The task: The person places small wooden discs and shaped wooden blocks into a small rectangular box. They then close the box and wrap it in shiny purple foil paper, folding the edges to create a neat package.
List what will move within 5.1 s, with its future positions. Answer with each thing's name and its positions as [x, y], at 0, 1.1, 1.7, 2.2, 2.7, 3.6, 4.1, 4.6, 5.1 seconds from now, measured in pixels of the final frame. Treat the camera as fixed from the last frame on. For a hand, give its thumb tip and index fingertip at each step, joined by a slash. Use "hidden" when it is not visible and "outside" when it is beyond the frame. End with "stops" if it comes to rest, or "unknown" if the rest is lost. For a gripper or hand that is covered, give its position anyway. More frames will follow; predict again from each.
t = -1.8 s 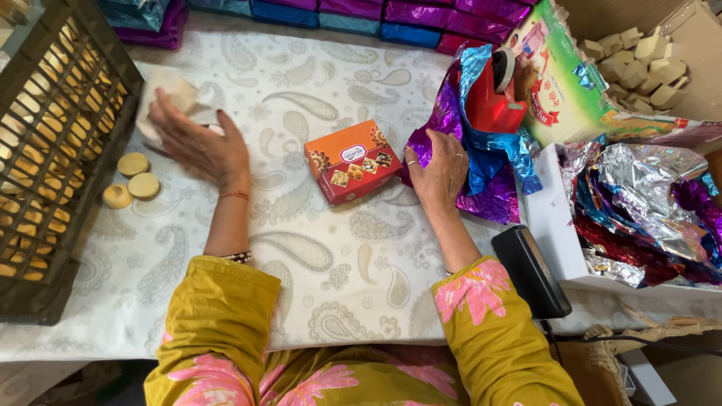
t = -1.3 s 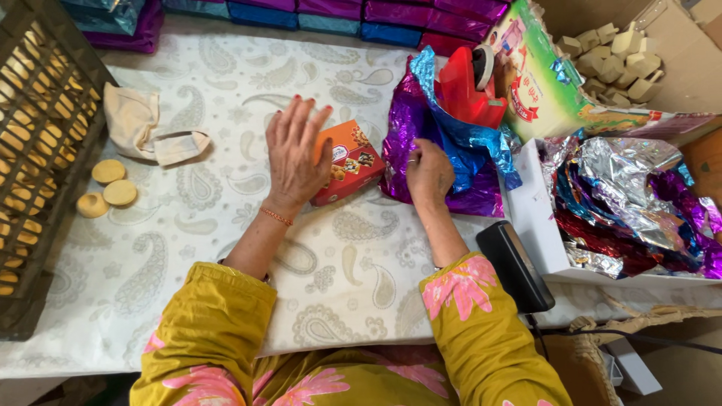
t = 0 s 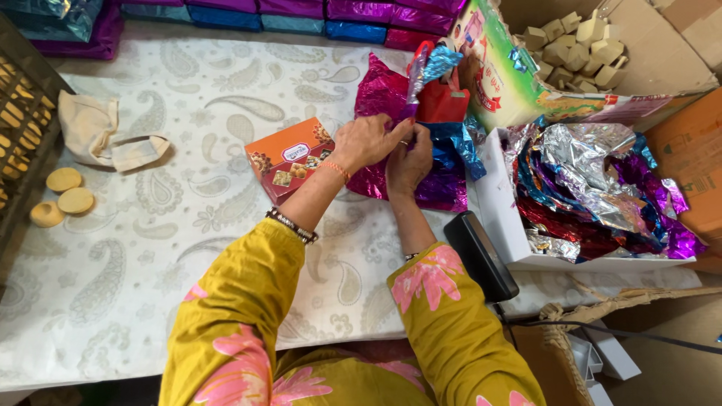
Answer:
orange and red rectangular box: [291, 159] [291, 159] [291, 159] [291, 159] [291, 159] [291, 159] [291, 159] [291, 159] [282, 179]
purple foil sheet with silver back: [408, 111] [395, 112] [315, 107] [243, 136] [244, 137] [258, 146] [259, 151] [253, 148] [228, 122]
blue foil sheet: [451, 122] [448, 112] [442, 114] [438, 115] [436, 127] stops
left hand: [403, 128]/[381, 128] [366, 95]/[363, 96] [250, 52]/[244, 54] [172, 157]/[183, 159] [175, 156]/[173, 173] [188, 165]/[183, 183] [186, 173]/[194, 186] [176, 163]/[180, 161] [167, 153]/[169, 158]
right hand: [404, 128]/[406, 129] [422, 132]/[439, 119] [416, 128]/[431, 119] [385, 130]/[399, 115] [373, 134]/[388, 117] [364, 143]/[371, 126] [357, 141]/[361, 124] [351, 135]/[357, 125] [289, 213]/[292, 152]

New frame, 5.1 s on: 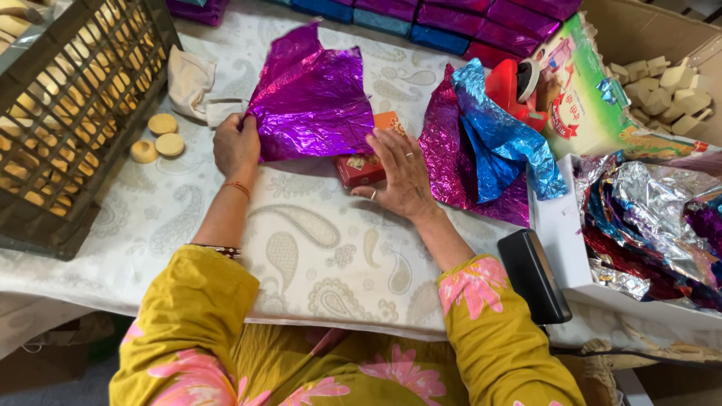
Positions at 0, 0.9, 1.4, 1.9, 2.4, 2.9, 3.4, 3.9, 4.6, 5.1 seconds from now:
orange and red rectangular box: [370, 156] [392, 133] [412, 115] [411, 116] [400, 108] [405, 105] [411, 102] stops
purple foil sheet with silver back: [310, 99] [324, 115] [335, 121] [328, 119] [304, 54] [387, 128] [345, 112] [343, 118] [311, 137] [297, 138]
left hand: [252, 117]/[251, 122] [262, 119]/[248, 98] [272, 127]/[262, 106] [281, 138]/[248, 96] [239, 105]/[229, 87] [328, 164]/[342, 155] [315, 169]/[314, 152] [343, 173]/[342, 142] [365, 187]/[365, 177] [328, 159]/[324, 147]
right hand: [352, 194]/[371, 136] [366, 181]/[371, 138] [409, 164]/[420, 125] [402, 168]/[413, 128] [385, 169]/[390, 136] [371, 179]/[378, 155] [359, 180]/[364, 154] [348, 199]/[350, 179] [348, 210]/[333, 200] [382, 152]/[391, 128]

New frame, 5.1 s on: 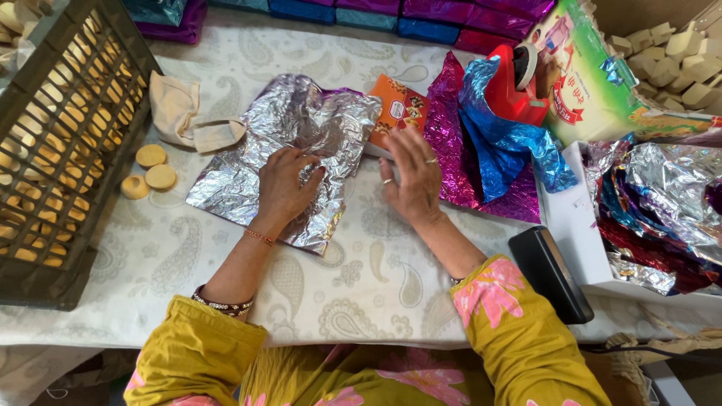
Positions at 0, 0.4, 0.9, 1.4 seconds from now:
left hand: [322, 173]/[316, 161] [332, 185]/[328, 153] [337, 154]/[320, 133] [345, 167]/[354, 124]
right hand: [378, 162]/[384, 136] [393, 159]/[395, 127] [397, 160]/[396, 131] [398, 159]/[391, 133]

